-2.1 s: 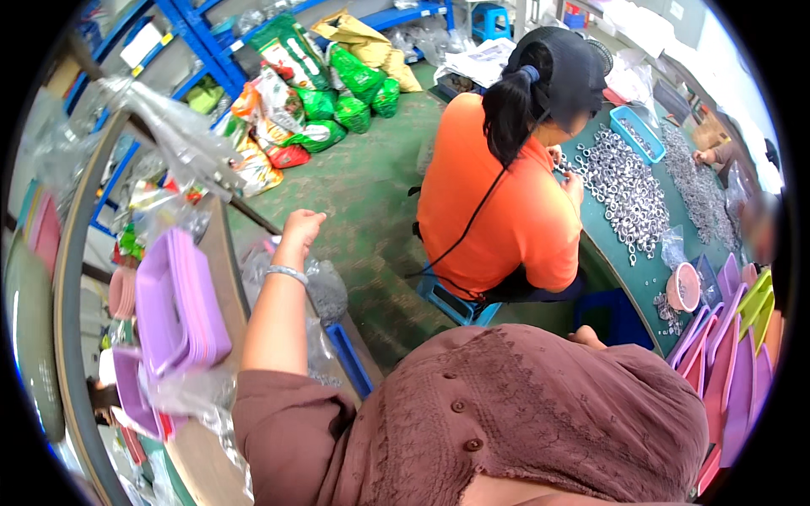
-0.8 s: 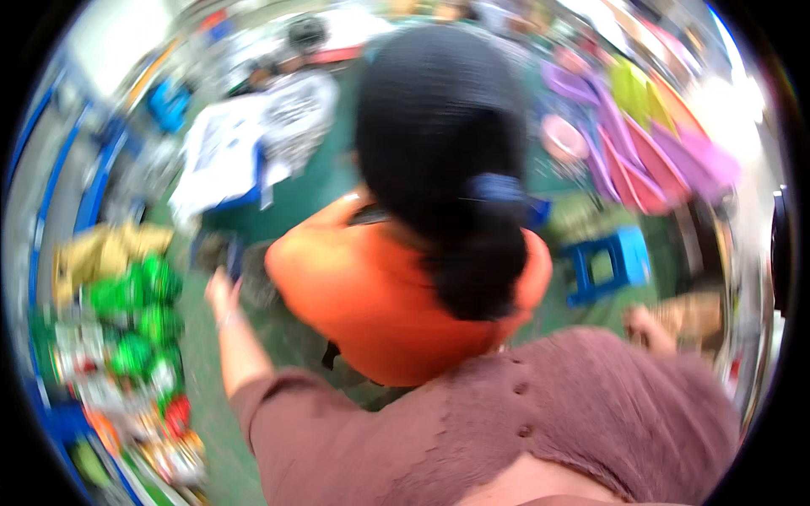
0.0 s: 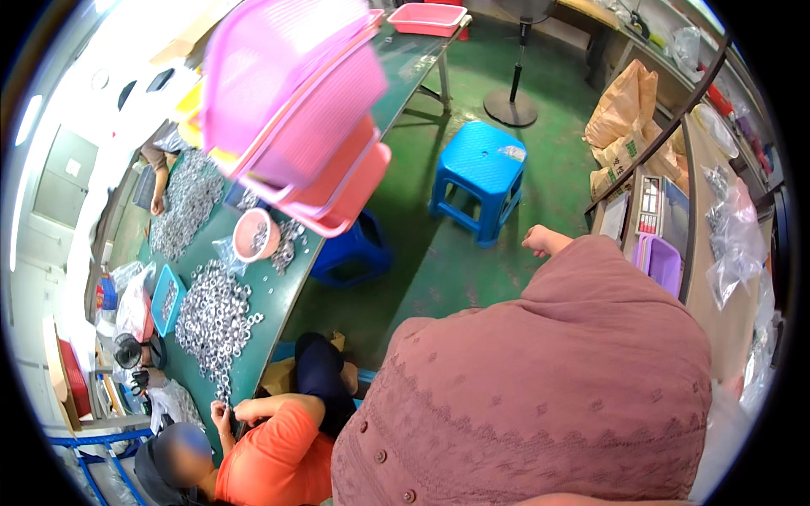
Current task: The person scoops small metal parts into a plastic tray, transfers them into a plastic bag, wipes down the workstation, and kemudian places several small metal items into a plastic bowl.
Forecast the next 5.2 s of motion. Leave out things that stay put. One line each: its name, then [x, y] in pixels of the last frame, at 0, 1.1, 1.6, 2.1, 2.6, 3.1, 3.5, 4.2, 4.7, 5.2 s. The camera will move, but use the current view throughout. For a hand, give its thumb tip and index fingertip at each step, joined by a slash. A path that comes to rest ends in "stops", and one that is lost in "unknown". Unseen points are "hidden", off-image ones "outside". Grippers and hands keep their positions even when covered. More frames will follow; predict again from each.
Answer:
small blue-grey plastic tray: hidden hidden hidden [407, 107] [419, 112] [417, 121] [412, 101] [407, 117] [406, 125] [405, 127]
grey wiping cloth: hidden hidden hidden [402, 72] [386, 41] [354, 54] [366, 63] [342, 62] [365, 85] [318, 70]
left hand: [250, 432]/[254, 428] [177, 362]/[178, 364] [311, 327]/[307, 328] [434, 145]/[436, 146] [442, 146]/[438, 151] [439, 143]/[426, 155] [430, 126]/[420, 134] [431, 137]/[423, 149] [430, 145]/[421, 161] [431, 145]/[424, 158]
right hand: [523, 245]/[524, 242] [474, 138]/[473, 136] [416, 116]/[411, 115] [425, 114]/[409, 117] [397, 76]/[387, 76] [360, 65]/[349, 62] [390, 89]/[376, 87] [342, 71]/[334, 68] [390, 117]/[378, 120] [320, 87]/[309, 83]

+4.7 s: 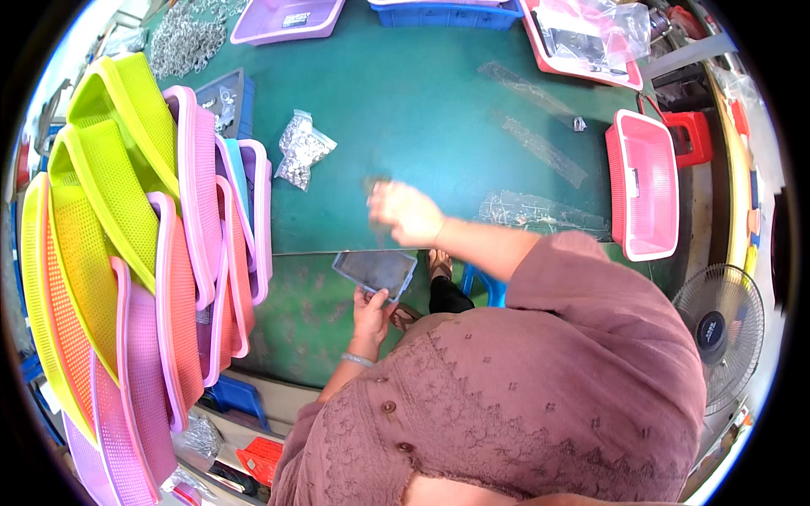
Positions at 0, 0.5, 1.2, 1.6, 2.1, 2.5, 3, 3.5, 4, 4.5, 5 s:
small blue-grey plastic tray: [375, 272] [373, 277] [367, 276] [357, 278] [345, 282] [366, 277] [366, 272] [354, 285] [354, 279] [340, 280] [353, 285]
grey wiping cloth: [378, 202] [428, 42] [437, 54] [363, 219] [345, 270] [504, 129] [499, 149] [316, 201] [331, 123] [294, 156] [405, 49]
small zip bag of metal parts: [296, 132] [296, 132] [296, 132] [296, 132] [296, 132] [296, 132] [296, 132] [297, 129] [297, 86] stops
small zip bag of metal parts: [304, 157] [304, 157] [304, 157] [304, 157] [304, 157] [304, 157] [304, 157] [311, 143] [352, 70] stops
left hand: [385, 292]/[369, 279] [382, 297]/[368, 289] [375, 299]/[361, 289] [367, 303]/[350, 291] [360, 307]/[345, 292] [373, 301]/[357, 286] [373, 297]/[356, 285] [365, 309]/[346, 300] [367, 303]/[350, 296] [356, 302]/[339, 294] [365, 303]/[349, 295]
right hand: [396, 223]/[377, 213] [425, 48]/[419, 29] [432, 78]/[423, 66] [387, 230]/[368, 220] [375, 267]/[359, 257] [506, 152]/[499, 137] [491, 178]/[486, 161] [311, 190]/[295, 184] [338, 129]/[325, 122] [317, 181]/[301, 174] [413, 63]/[400, 42]

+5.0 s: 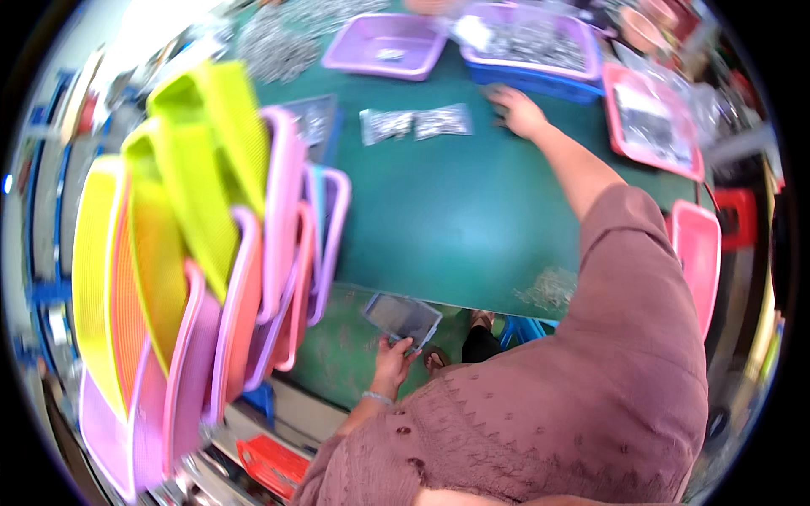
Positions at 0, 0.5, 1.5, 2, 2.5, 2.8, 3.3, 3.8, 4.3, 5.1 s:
small blue-grey plastic tray: [402, 319] [392, 324] [248, 426] [200, 397] [168, 363] [155, 330] [141, 247] [141, 209] [140, 213] hidden
grey wiping cloth: [497, 106] [361, 349] [267, 393] [176, 401] [149, 373] [151, 328] [138, 244] [139, 206] [138, 212] hidden
left hand: [409, 339]/[396, 327] [406, 334]/[388, 326] [267, 428]/[263, 418] [217, 400]/[216, 392] [180, 363]/[184, 359] [166, 332]/[169, 329] [148, 249]/[153, 250] [147, 207]/[152, 205] [177, 286]/[178, 285] [222, 373]/[225, 373]
right hand: [502, 122]/[494, 99] [399, 323]/[374, 327] [268, 370]/[262, 359] [192, 385]/[178, 386] [171, 364]/[157, 362] [184, 326]/[180, 317] [213, 303]/[222, 305] [197, 275]/[204, 278] [183, 207]/[189, 203] [220, 250]/[230, 247]

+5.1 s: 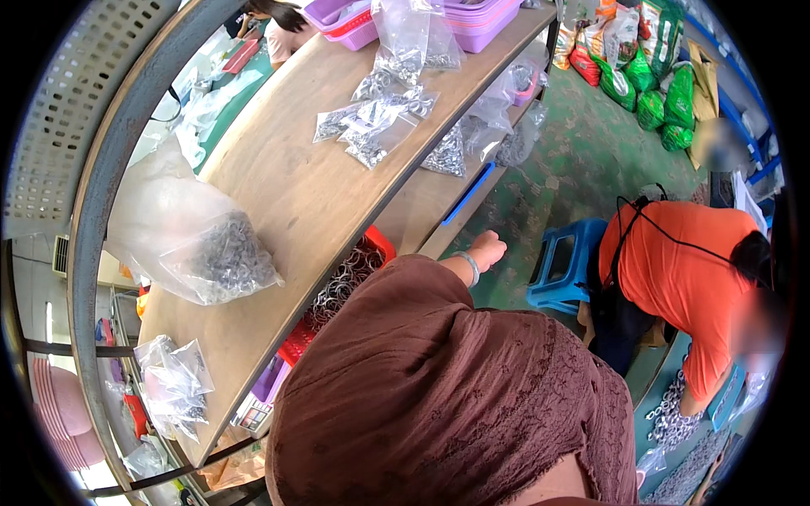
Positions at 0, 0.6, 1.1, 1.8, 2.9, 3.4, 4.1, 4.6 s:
left hand: [501, 248]/[496, 242] [457, 297]/[454, 296] [454, 340]/[460, 326] [376, 365]/[380, 353] [361, 387]/[364, 375] [185, 397]/[166, 393] [161, 376]/[161, 375] [157, 368]/[162, 362]
right hand: [630, 355]/[622, 372] [549, 436]/[533, 449] [493, 471]/[503, 468] [503, 443]/[510, 439] [495, 448]/[498, 449] [320, 419]/[320, 402] [196, 365]/[200, 354] [188, 367]/[191, 346]

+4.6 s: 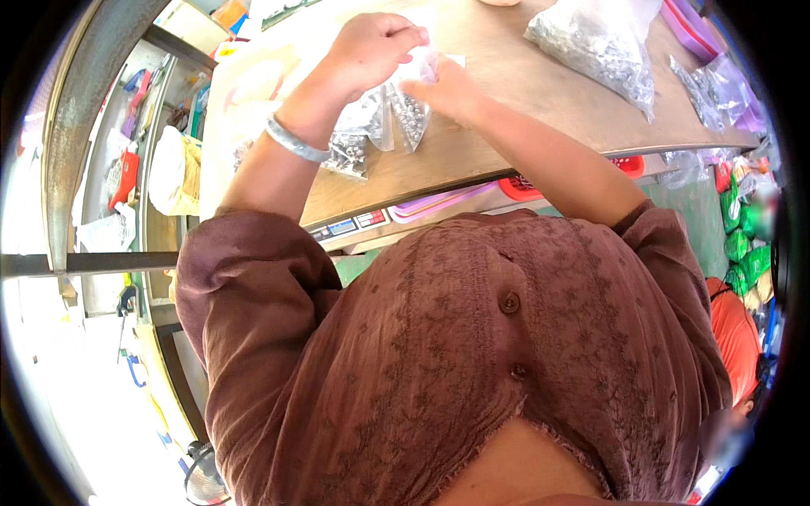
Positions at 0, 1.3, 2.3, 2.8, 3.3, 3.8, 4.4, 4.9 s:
clear bag of metal rings: [277, 158] [277, 158] [284, 145] [281, 156] [291, 142] [274, 143] [277, 128] [288, 113]
clear bag of metal screws: [348, 133] [368, 113] [378, 107] [401, 100] [437, 87] stops
left hand: [419, 32]/[413, 38] [353, 144]/[324, 129] [286, 179]/[274, 167] [255, 190]/[234, 176] [318, 138]/[272, 118] [228, 130]/[230, 116] [203, 115]/[213, 100] [206, 105]/[223, 76]
right hand: [406, 85]/[418, 69] [386, 65]/[382, 69] [371, 80]/[377, 81] [393, 66]/[392, 69] [433, 50]/[435, 49] [440, 50]/[440, 51] stops

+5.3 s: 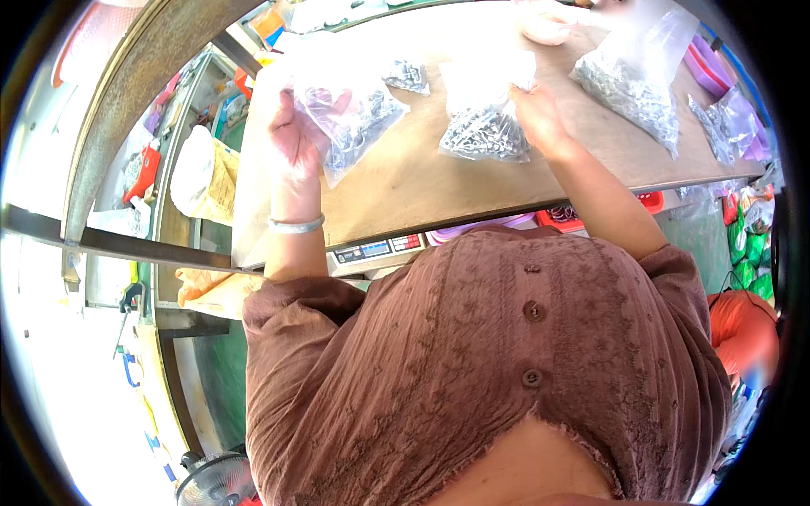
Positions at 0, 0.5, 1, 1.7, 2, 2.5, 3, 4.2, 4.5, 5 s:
clear bag of metal rings: [357, 120] [439, 104] [430, 67] [517, 59] [558, 65] [618, 71] [637, 74] [628, 86] [621, 89] [608, 89]
clear bag of metal screws: [485, 118] [491, 118] [488, 125] [536, 131] stops
left hand: [281, 95]/[299, 72] [398, 59]/[414, 52] [357, 7]/outside outside outside [609, 88]/[595, 58] [628, 106]/[625, 65] [643, 125]/[638, 95] [641, 145]/[635, 104] [635, 146]/[630, 103]
right hand: [506, 84]/[500, 85] [509, 89]/[506, 90] [499, 94]/[507, 66] [570, 94]/[553, 62] [617, 104]/[597, 79] [659, 113]/[643, 86] [674, 126]/[661, 94] [677, 126]/[668, 92] [672, 130]/[664, 89] [662, 125]/[648, 84]

